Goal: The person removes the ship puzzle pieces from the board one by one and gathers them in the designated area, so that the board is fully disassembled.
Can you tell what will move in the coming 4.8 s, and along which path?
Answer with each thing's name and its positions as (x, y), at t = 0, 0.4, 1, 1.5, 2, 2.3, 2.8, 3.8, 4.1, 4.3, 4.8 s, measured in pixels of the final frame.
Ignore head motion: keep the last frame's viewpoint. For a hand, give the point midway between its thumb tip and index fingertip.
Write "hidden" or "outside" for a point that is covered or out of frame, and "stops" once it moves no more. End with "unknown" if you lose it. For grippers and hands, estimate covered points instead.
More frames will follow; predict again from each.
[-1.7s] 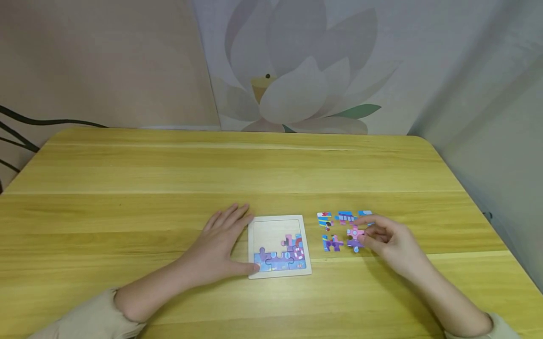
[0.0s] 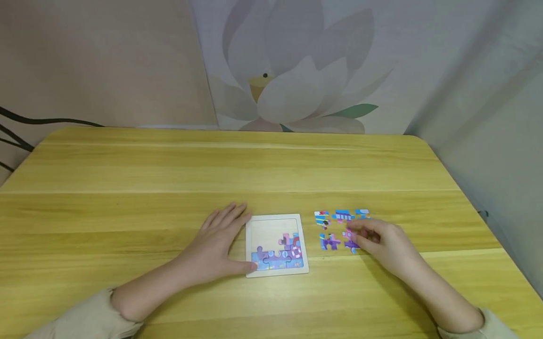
purple, red and blue ship puzzle piece: (291, 241) (291, 241) (291, 241) (292, 241) (292, 241) (292, 242) (292, 241) (292, 240) (297, 239) (302, 239) (329, 238)
right hand: (344, 233) (333, 231) (297, 239) (290, 242) (290, 244) (290, 244) (290, 244) (289, 241) (294, 240) (301, 240) (327, 238)

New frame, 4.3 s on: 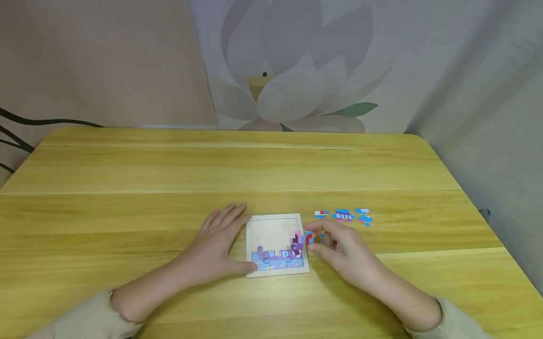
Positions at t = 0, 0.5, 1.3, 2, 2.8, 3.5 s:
purple, red and blue ship puzzle piece: (302, 239) (330, 238) (366, 237) stops
right hand: (301, 240) (328, 238) (364, 238) (371, 238) (371, 237) (359, 231)

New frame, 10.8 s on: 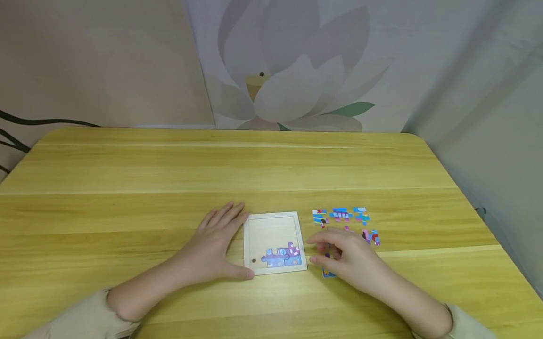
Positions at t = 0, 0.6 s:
right hand: (303, 252) (283, 255)

